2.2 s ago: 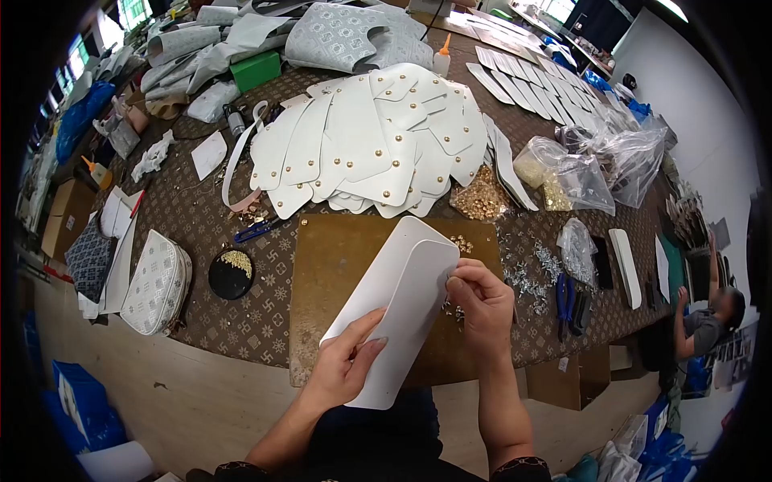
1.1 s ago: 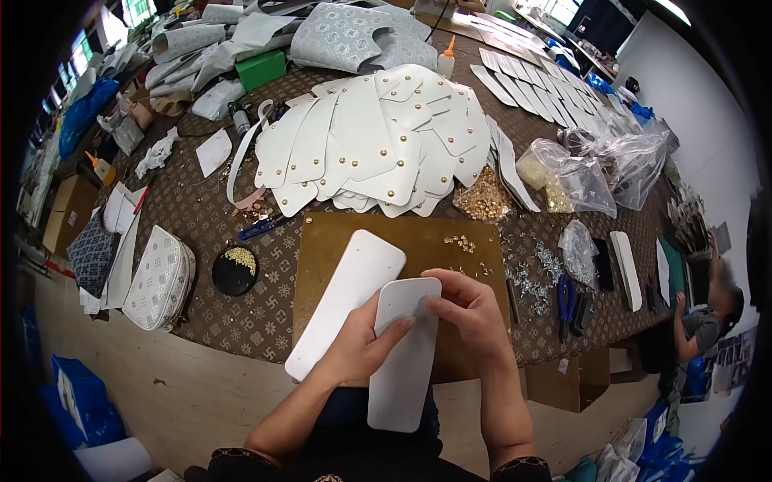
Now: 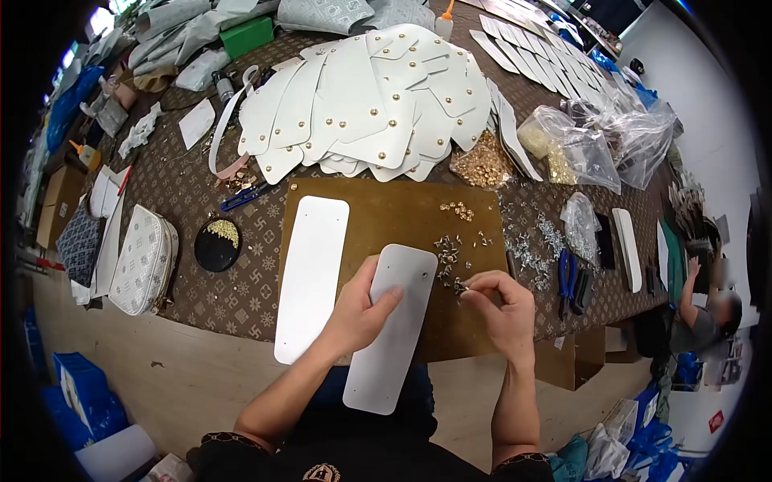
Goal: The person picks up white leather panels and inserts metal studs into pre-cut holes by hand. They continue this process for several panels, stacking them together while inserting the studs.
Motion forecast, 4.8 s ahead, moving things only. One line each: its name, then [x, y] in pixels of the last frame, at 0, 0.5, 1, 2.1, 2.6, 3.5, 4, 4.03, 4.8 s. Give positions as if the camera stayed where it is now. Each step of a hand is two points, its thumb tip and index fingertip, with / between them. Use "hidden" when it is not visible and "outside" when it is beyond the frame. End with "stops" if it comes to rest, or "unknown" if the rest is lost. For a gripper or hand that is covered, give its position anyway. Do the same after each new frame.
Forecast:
white leather panel: [390, 328] [390, 339] [387, 343] [355, 252] [349, 254] [335, 260] stops
left hand: [401, 290]/[399, 262] [403, 299]/[407, 263] [399, 302]/[412, 260] [343, 256]/[343, 230] [353, 267]/[349, 233] [368, 272]/[365, 249] [354, 263]/[354, 245] [354, 263]/[354, 244] [361, 265]/[360, 243]
right hand: [464, 295]/[470, 288] [400, 283]/[405, 271] [405, 278]/[425, 268] [485, 266]/[484, 263] [440, 269]/[441, 264] [487, 234]/[494, 240] [490, 247]/[493, 243] [490, 247]/[493, 244] [413, 279]/[417, 274]

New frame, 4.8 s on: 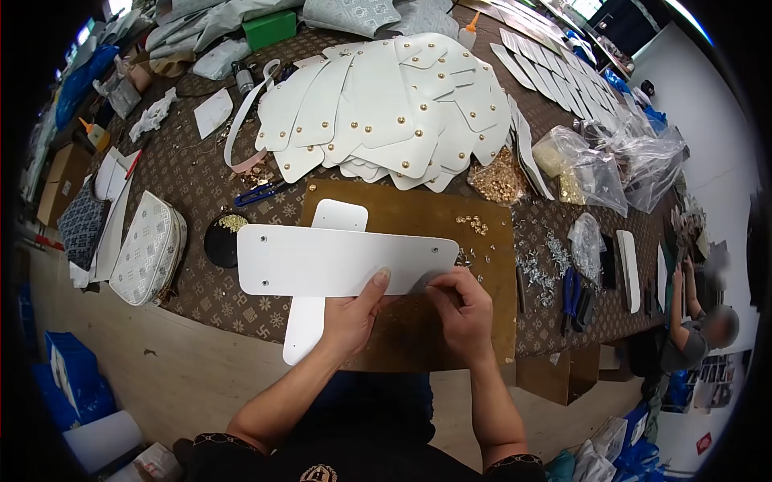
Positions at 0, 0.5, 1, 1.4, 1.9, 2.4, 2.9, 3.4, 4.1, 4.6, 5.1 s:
white leather panel: [346, 261] [341, 268] [516, 140] [546, 146] stops
white leather panel: [309, 306] [309, 306] [309, 306] [335, 275] [347, 273] [380, 311] [391, 308] [381, 300] [384, 307] [386, 319] [394, 330]
left hand: [382, 273]/[380, 251] [384, 277]/[380, 253] [391, 279]/[390, 244] [357, 283]/[324, 232] [361, 297]/[343, 232] [404, 295]/[400, 261] [405, 275]/[400, 221] [456, 286]/[461, 281] [388, 241]/[389, 238] [404, 234]/[399, 230] [413, 247]/[408, 245]
right hand: [429, 290]/[434, 285] [428, 292]/[443, 261] [556, 214]/[563, 192] [525, 244]/[528, 227] [472, 306]/[477, 305] [488, 285]/[490, 285] [484, 276]/[482, 274] [494, 289]/[491, 286] [449, 286]/[450, 283] [439, 280]/[441, 273] [426, 273]/[429, 263]

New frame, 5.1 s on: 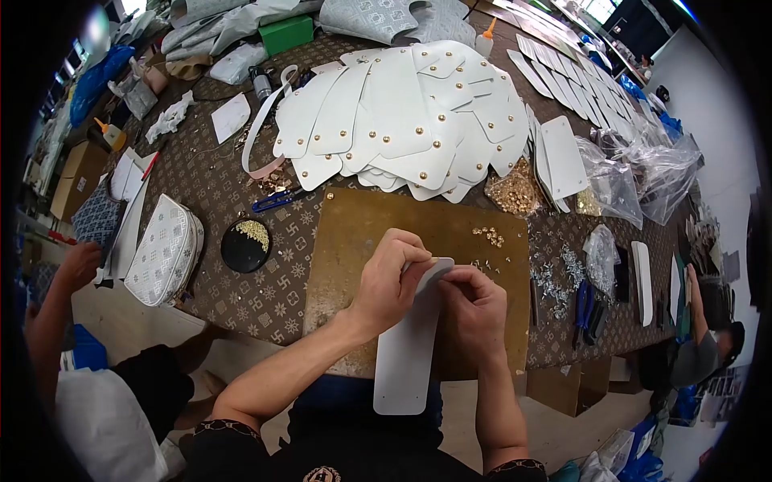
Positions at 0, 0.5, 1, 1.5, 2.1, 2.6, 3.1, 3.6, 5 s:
white leather panel: [408, 340] [407, 332] [406, 339] [403, 340] [397, 341] [393, 348] [412, 353] [408, 334] [371, 257]
left hand: [429, 260]/[424, 258] [410, 277]/[409, 267] [411, 292]/[412, 283] [402, 296]/[396, 290] [397, 296]/[391, 292] [405, 294]/[391, 289] [413, 295]/[421, 289] [388, 292]/[398, 282] [397, 285]/[395, 272]
right hand: [441, 285]/[444, 275] [447, 281]/[447, 272] [446, 290]/[447, 284] [443, 297]/[445, 292] [440, 302]/[445, 295] [442, 303]/[443, 298] [451, 295]/[454, 290] [499, 286]/[498, 282] [462, 307]/[468, 297]

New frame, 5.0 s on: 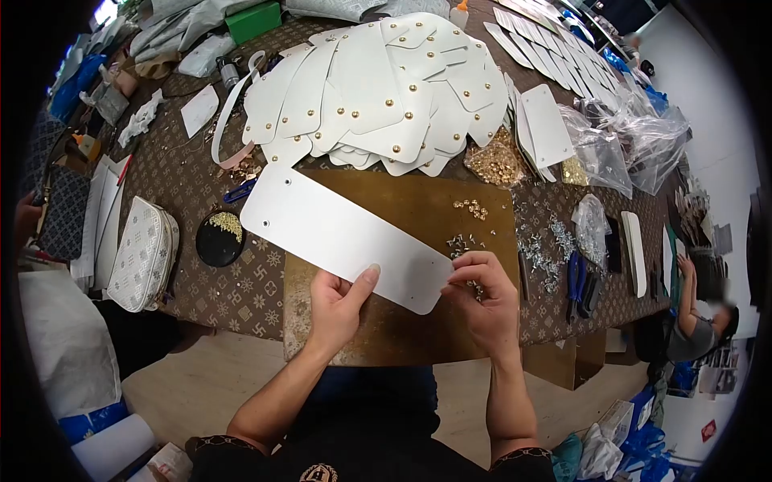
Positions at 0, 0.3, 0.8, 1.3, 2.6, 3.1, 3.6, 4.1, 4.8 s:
white leather panel: [346, 239] [346, 239] [346, 254] [350, 243] [357, 253] [507, 105] [539, 126] [539, 126] hidden
left hand: [374, 266]/[372, 253] [378, 276]/[379, 259] [384, 286]/[388, 267] [374, 273]/[371, 255] [397, 279]/[396, 266] [515, 137]/[511, 104] [527, 119]/[509, 92] [556, 189]/[551, 140] [562, 133]/[578, 111]
right hand: [446, 285]/[452, 275] [437, 282]/[442, 274] [445, 274]/[453, 262] [483, 306]/[492, 297] [436, 298]/[440, 292] [553, 263]/[553, 255] [634, 252]/[648, 250] [632, 267]/[647, 261] [636, 288]/[648, 281]

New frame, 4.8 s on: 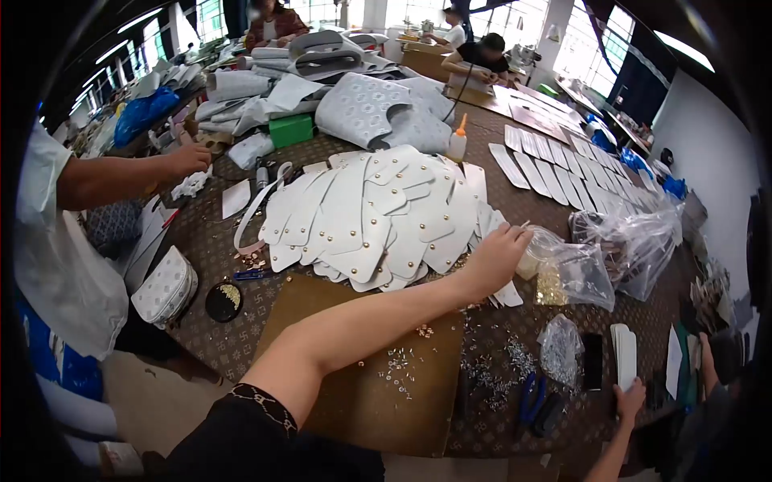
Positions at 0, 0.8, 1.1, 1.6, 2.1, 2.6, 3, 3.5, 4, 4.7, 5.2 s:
stack of white leather panels: [624, 358] [618, 364] [652, 380] [360, 383] [264, 368] [256, 361] [258, 361] [243, 359] [237, 379] [216, 355] [222, 363]
white leather panel: hidden hidden hidden hidden [291, 361] [284, 354] [284, 352] [281, 351] [282, 353] [283, 352] [274, 343]
left hand: [510, 257]/[527, 232] [489, 306]/[514, 293] [467, 332]/[487, 314] [385, 385]/[395, 340] [291, 346]/[294, 331] [282, 340]/[276, 320] [280, 341]/[273, 320] [277, 341]/[271, 322] [280, 345]/[271, 322] [280, 345]/[271, 317] [264, 335]/[267, 323]
right hand: [623, 402]/[640, 392] [584, 333]/[581, 319] [554, 354]/[542, 336] [403, 439]/[380, 414] [316, 387]/[305, 382] [306, 383]/[305, 382] [320, 386]/[316, 379] [313, 388]/[315, 375] [362, 170]/[389, 151] [358, 356]/[366, 337] [400, 396]/[409, 386]

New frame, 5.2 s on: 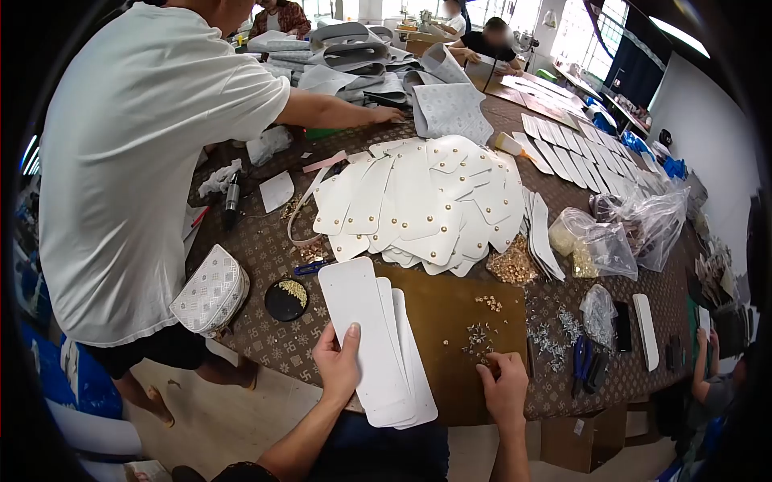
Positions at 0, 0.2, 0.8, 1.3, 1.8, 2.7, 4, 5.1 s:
white leather panel: [364, 334] [369, 334] [366, 341] [435, 377] [439, 382] [441, 397] [420, 380] [412, 392]
left hand: [355, 327]/[353, 314] [363, 325]/[363, 315] [356, 323]/[358, 307] [449, 356]/[451, 342] [453, 363]/[453, 347] [456, 382]/[466, 362] [432, 356]/[433, 342] [429, 367]/[432, 325]
right hand: [486, 367]/[494, 356] [490, 369]/[493, 362] [505, 365]/[504, 365] [499, 365]/[500, 359] [492, 363]/[494, 356] [485, 362]/[489, 354] [507, 347]/[505, 349] [437, 341]/[439, 333]

